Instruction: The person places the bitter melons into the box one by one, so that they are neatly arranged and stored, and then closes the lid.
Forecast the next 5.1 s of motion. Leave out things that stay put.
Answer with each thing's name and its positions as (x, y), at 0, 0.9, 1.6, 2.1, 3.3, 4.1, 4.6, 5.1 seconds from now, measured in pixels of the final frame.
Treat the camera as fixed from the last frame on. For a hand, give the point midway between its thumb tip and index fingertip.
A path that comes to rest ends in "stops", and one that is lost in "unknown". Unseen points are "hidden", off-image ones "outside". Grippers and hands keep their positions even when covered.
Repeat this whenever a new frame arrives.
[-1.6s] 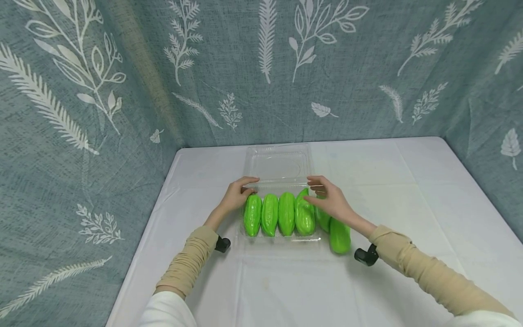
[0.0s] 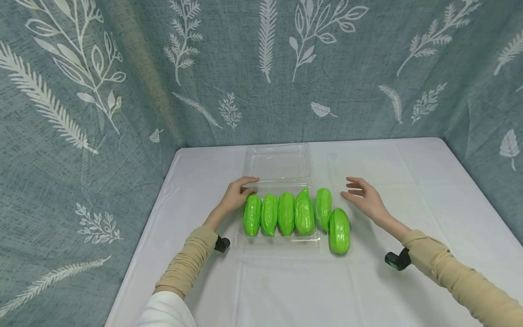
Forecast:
plump green bitter melon: (339, 232) (339, 232) (339, 232) (339, 233) (342, 231) (347, 215) (351, 202) (347, 203)
right hand: (332, 184) (325, 201) (323, 211) (323, 212) (327, 210) (334, 194) (340, 183) (337, 183)

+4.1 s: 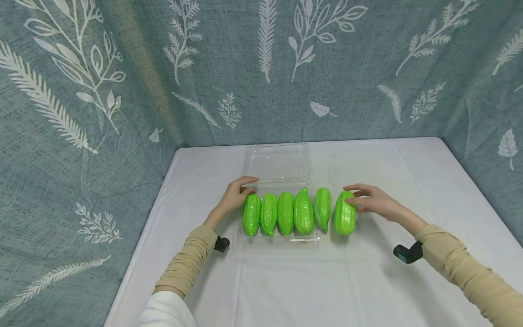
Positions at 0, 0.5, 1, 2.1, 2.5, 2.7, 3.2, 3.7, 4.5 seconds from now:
plump green bitter melon: (345, 213) (349, 201) (345, 202) (322, 196) (312, 197) (307, 198) (296, 201) (284, 203) (269, 204)
right hand: (332, 194) (338, 183) (335, 183) (314, 178) (304, 179) (299, 180) (287, 183) (276, 184) (261, 185)

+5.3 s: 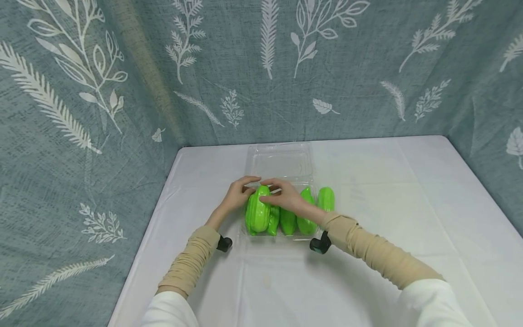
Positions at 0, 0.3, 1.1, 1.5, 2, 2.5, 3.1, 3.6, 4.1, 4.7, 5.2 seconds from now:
slender green bitter melon: (326, 203) (326, 203) (326, 203) (326, 203) (326, 203) (326, 203) (326, 203) (326, 203) (326, 203) (326, 203) (323, 212)
right hand: (250, 189) (250, 190) (250, 191) (251, 191) (251, 191) (264, 182) (291, 178) (312, 173) (317, 179) (313, 188) (313, 190)

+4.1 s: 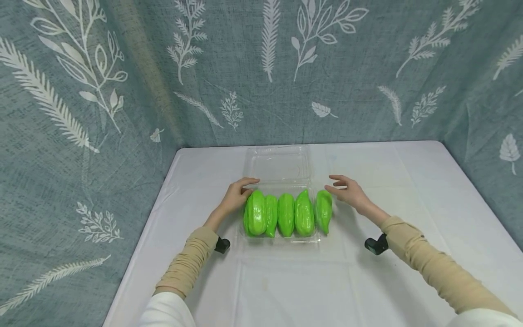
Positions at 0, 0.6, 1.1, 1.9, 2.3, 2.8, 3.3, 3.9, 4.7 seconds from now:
slender green bitter melon: (324, 211) (324, 211) (325, 210) (327, 206) (327, 206) (332, 201) (343, 183) (349, 177) (331, 182)
right hand: (316, 181) (312, 190) (312, 191) (313, 189) (314, 189) (319, 184) (332, 167) (338, 160) (320, 166)

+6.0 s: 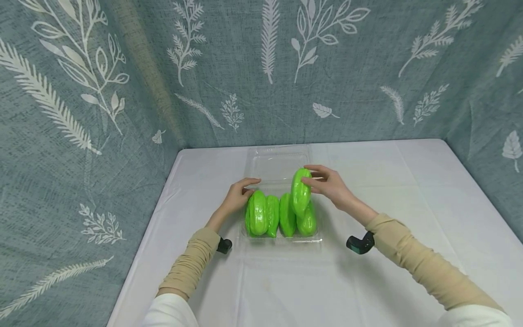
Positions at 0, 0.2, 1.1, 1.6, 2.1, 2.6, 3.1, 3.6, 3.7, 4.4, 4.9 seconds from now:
slender green bitter melon: (301, 192) (299, 194) (294, 206) stops
right hand: (293, 173) (291, 175) (284, 188) (284, 189) (285, 189) (286, 189) (287, 188) (295, 183) (298, 181) (311, 174) (306, 175)

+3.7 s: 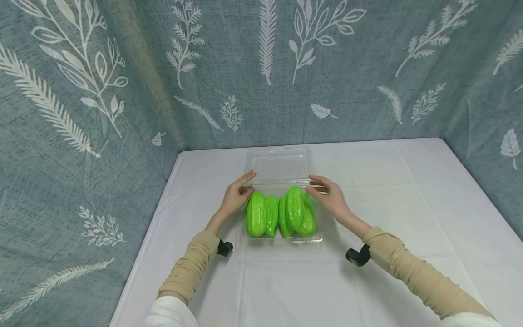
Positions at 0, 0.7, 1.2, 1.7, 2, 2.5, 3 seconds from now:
clear plastic clamshell box: (281, 203) (281, 203) (281, 204) (281, 201) (282, 212) (286, 213) hidden
left hand: (245, 180) (234, 174) (236, 175) (234, 177) (233, 186) (243, 191) unknown
right hand: (297, 182) (310, 175) (305, 176) (309, 171) (307, 178) (306, 186) unknown

